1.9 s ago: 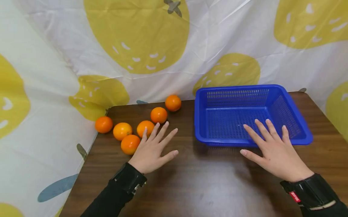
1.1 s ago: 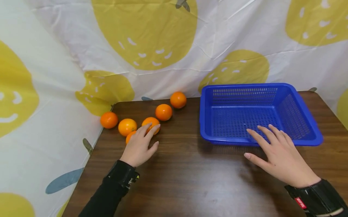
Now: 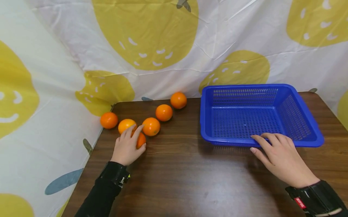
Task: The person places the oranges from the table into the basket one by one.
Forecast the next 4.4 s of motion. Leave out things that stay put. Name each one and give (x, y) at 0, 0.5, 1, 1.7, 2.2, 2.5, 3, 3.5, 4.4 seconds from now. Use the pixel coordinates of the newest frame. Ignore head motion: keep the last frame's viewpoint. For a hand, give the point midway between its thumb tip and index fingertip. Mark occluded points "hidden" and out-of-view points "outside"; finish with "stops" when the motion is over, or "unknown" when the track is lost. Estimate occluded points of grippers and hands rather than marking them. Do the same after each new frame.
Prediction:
reddish orange: (136, 140) (137, 140) (137, 139) (137, 140) (140, 138) (146, 134) (158, 131) (172, 126) (201, 118)
left hand: (145, 133) (143, 133) (143, 134) (142, 136) (145, 133) (151, 130) (161, 127) (175, 123) (202, 117)
right hand: (244, 141) (249, 140) (278, 141) (292, 134) (290, 136) stops

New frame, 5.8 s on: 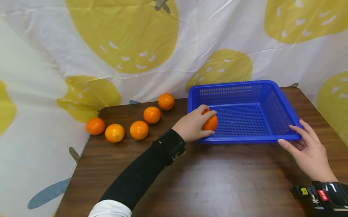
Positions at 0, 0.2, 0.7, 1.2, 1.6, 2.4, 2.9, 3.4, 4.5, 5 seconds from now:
reddish orange: (208, 121) (209, 121) (211, 124) (210, 126) (211, 128) stops
left hand: (210, 122) (211, 123) (213, 124) (212, 126) (212, 128) (216, 124) (215, 121) (208, 116) (192, 112) (185, 112)

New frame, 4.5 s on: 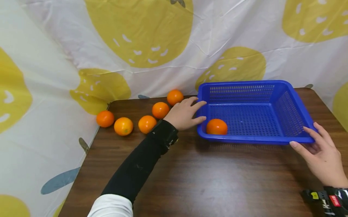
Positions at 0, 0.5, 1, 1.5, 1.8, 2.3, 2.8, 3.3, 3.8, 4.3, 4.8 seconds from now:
left hand: (201, 110) (194, 109) (181, 110) (169, 112) (165, 113) (159, 115) unknown

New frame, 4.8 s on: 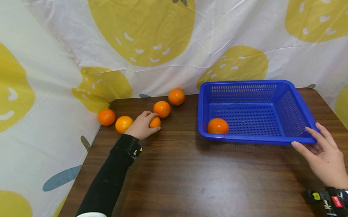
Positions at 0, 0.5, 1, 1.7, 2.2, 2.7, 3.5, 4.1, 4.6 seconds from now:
orange: (152, 123) (155, 122) (159, 121) (164, 120) (168, 116) (172, 114) (183, 110) (192, 106) (200, 103)
left hand: (158, 120) (161, 120) (165, 119) (169, 117) (172, 113) (177, 112) (187, 108) (195, 105) (202, 104)

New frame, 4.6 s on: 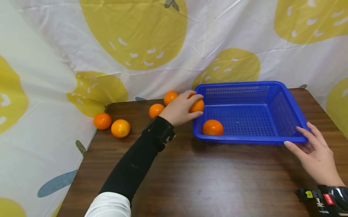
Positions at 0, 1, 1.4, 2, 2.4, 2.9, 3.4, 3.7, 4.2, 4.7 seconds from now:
orange: (196, 105) (208, 104) (210, 105) (211, 107) (212, 109) (213, 112) stops
left hand: (198, 106) (210, 105) (211, 105) (213, 108) (214, 110) (214, 111) stops

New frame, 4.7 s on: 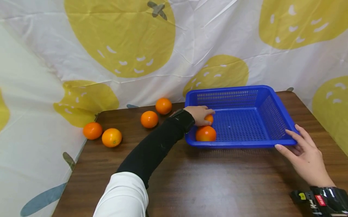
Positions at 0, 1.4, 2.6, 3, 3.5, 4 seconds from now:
left hand: (208, 118) (203, 112) (186, 109) (178, 110) (170, 111) (161, 113)

